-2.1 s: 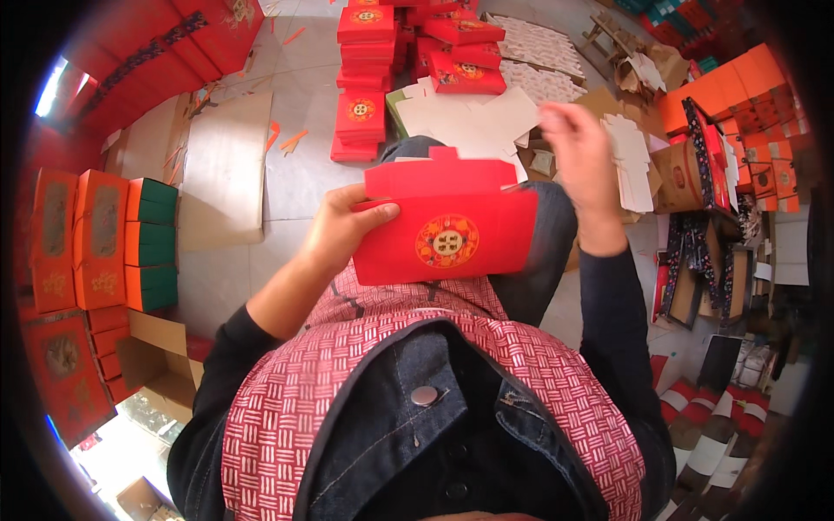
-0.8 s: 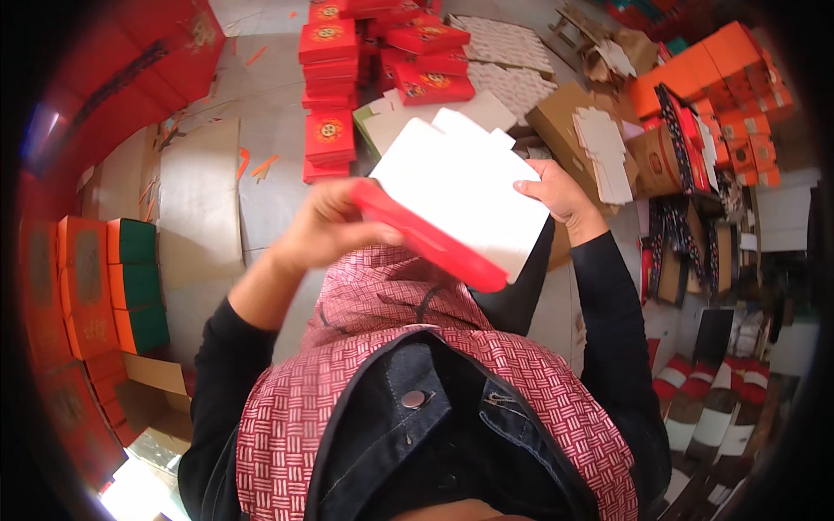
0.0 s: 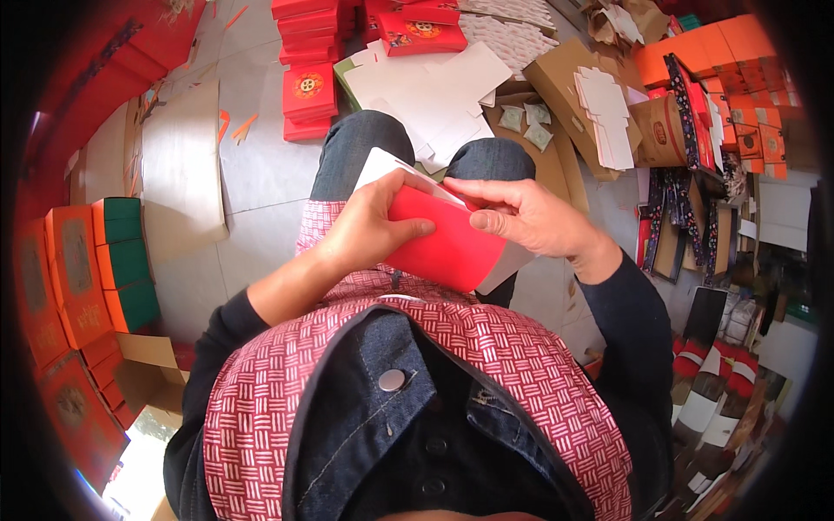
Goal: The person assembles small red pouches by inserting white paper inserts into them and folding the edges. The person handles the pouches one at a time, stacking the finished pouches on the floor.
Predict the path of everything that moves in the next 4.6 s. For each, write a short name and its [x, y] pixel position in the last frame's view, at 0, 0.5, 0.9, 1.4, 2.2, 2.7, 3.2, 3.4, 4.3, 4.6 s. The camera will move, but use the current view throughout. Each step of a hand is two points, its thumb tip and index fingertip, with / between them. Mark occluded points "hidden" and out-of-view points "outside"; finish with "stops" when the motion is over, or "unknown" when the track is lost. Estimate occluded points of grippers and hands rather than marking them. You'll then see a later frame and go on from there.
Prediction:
red cardboard pouch with white inside: [440, 232] [442, 231] [436, 229] [431, 230] [434, 233] [443, 211] [395, 183] [395, 188] [402, 206] [401, 210]
left hand: [429, 226]/[426, 193] [436, 233]/[431, 198] [437, 227]/[434, 203] [435, 222]/[437, 211] [437, 208]/[443, 208] [406, 154]/[384, 135] [386, 178]/[338, 110] [368, 157]/[363, 123] [373, 168]/[363, 132] [378, 174]/[371, 131]
right hand: [469, 216]/[449, 186] [470, 194]/[453, 177] [466, 202]/[449, 176] [461, 209]/[444, 180] [492, 246]/[461, 206] [493, 213]/[488, 151] [439, 171]/[459, 122] [445, 149]/[445, 118] [415, 155]/[397, 138] [418, 156]/[403, 139]

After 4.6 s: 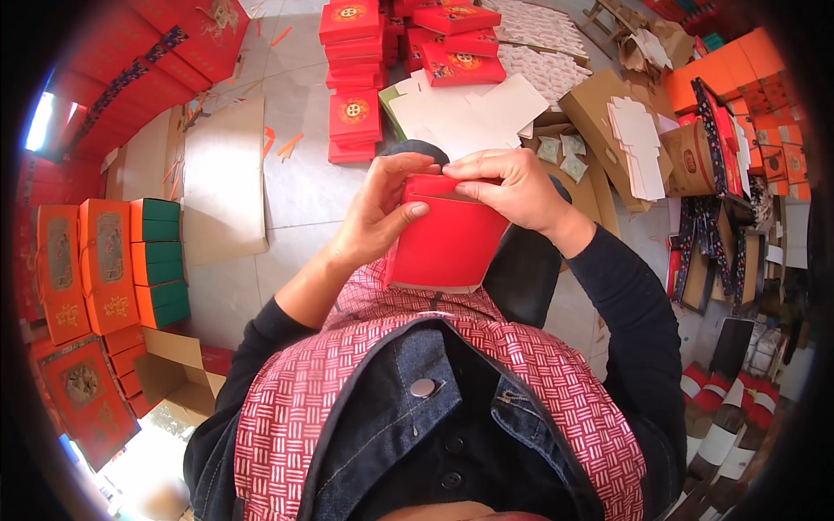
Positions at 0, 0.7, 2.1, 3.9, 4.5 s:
red cardboard pouch with white inside: [446, 237] [437, 228] [428, 235] [414, 231] [424, 195]
left hand: [426, 203]/[420, 162] [398, 184]/[402, 178] [432, 197]/[423, 185] [402, 196]/[395, 182] [400, 152]/[411, 112]
right hand: [463, 187]/[450, 171] [500, 180]/[489, 163] [462, 175]/[457, 163] [455, 190]/[451, 162] [500, 148]/[484, 125]

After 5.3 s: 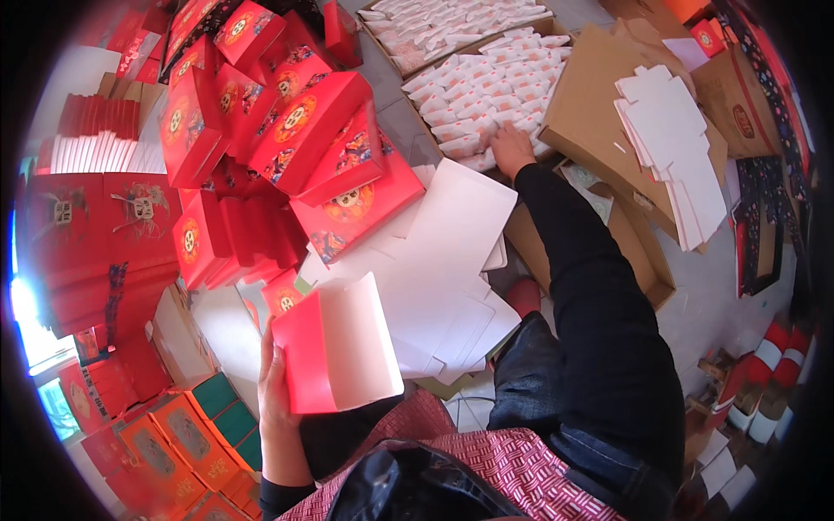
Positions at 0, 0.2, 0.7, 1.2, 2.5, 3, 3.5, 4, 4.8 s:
red cardboard pouch with white inside: [328, 349] [323, 349] [375, 440] outside [449, 516] [443, 520] [441, 520] [442, 516] [460, 503]
white paper insert packets: [493, 141] [491, 144] outside outside hidden hidden hidden hidden hidden
left hand: [279, 346]/[278, 316] [278, 360]/[275, 331] [319, 447]/[307, 405] outside [394, 508]/[410, 498] [400, 505]/[402, 498] [400, 511]/[383, 504] [412, 510]/[401, 510] [423, 501]/[402, 505]
right hand: [496, 147]/[493, 144] [491, 146]/[504, 139] outside unknown

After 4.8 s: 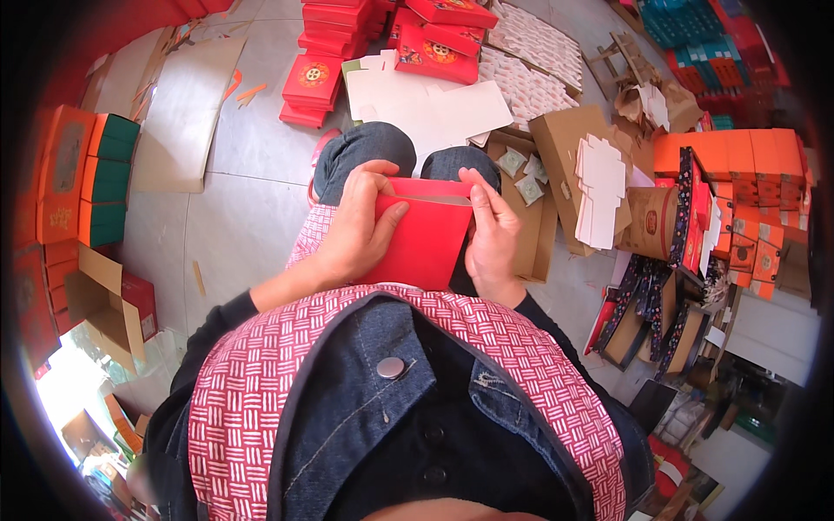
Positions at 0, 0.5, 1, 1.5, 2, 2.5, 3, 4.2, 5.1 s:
red cardboard pouch with white inside: [421, 237] [418, 235] [408, 240] [403, 242] [398, 240] [325, 155] [306, 85] [312, 65] [312, 65]
red cardboard pouch with white inside: [437, 113] [437, 113] [437, 113] [437, 113] [437, 113] [437, 113] [437, 113] [418, 135] [435, 265]
left hand: [400, 209]/[389, 192] [394, 207]/[384, 194] [395, 212]/[392, 190] [366, 196]/[383, 200] [359, 220]/[364, 180] [263, 145]/[289, 127] [279, 83]/[277, 80] [274, 132]/[276, 119] [363, 317]/[365, 298]
right hand: [477, 189]/[469, 171] [470, 205]/[464, 184] [467, 209]/[463, 203] [467, 212]/[459, 208] [424, 250]/[438, 188] [380, 170]/[357, 135] [432, 146]/[426, 126] [423, 166]/[424, 165] [453, 185]/[437, 168]

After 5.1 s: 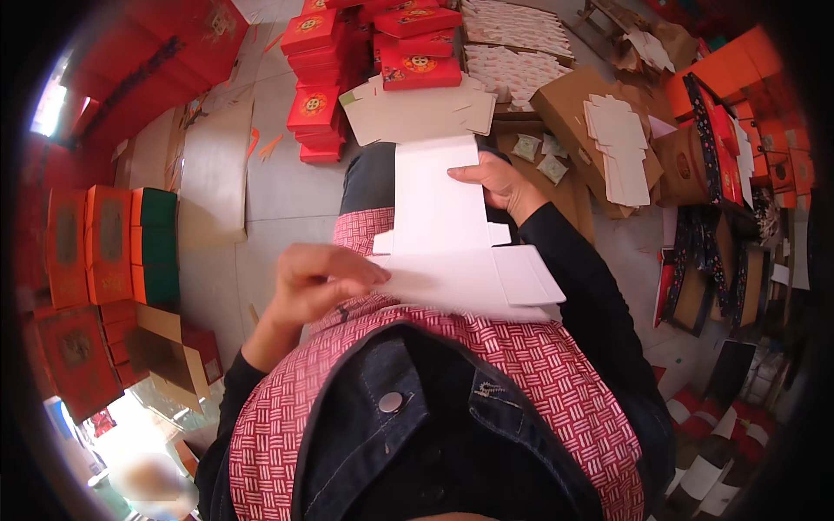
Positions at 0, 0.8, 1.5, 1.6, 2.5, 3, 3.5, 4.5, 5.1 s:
red cardboard pouch with white inside: [450, 247] [437, 230] [424, 238] [419, 250] [381, 191] [404, 175] [382, 216] [370, 228] [370, 230]
left hand: [366, 292]/[370, 277] [391, 230]/[397, 221] [346, 209]/[360, 204] [335, 169]/[351, 165] [365, 144]/[363, 135] [366, 167]/[364, 132] [357, 210]/[347, 184] [340, 222]/[329, 205] [342, 215]/[351, 209]
right hand: [451, 170]/[436, 161] [453, 176]/[438, 184] [458, 221]/[432, 203] [454, 230]/[426, 215] [421, 210]/[401, 153] [426, 124]/[407, 144] [374, 164]/[373, 182] [368, 192]/[348, 183] [369, 197]/[356, 184]

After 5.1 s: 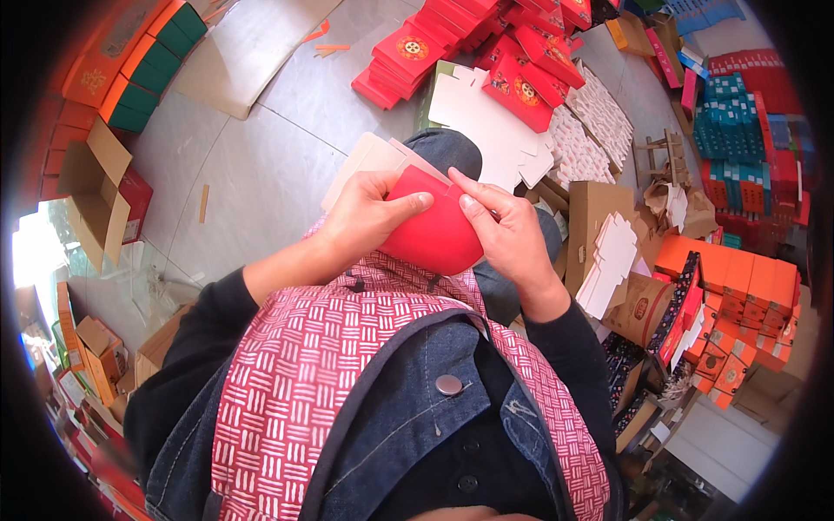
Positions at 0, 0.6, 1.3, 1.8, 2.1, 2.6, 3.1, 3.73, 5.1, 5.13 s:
red cardboard pouch with white inside: [427, 221] [425, 220] [471, 174] [478, 211] [465, 218] [467, 222] [476, 230] [469, 231] [453, 218] [453, 218]
left hand: [429, 197]/[434, 195] [423, 191]/[431, 190] [404, 118]/[366, 70] [477, 199]/[473, 121] [458, 170]/[471, 147] [464, 165]/[473, 161] [469, 181]/[485, 151] [460, 179]/[470, 176] [461, 179]/[457, 173] [461, 179]/[457, 173]
right hand: [464, 200]/[455, 176] [475, 244]/[458, 198] [520, 203]/[545, 158] [527, 217]/[548, 187] [523, 214]/[519, 196] [569, 186]/[550, 185] [504, 196]/[496, 176] [522, 196]/[511, 179] [515, 195]/[514, 191] [515, 196]/[514, 192]

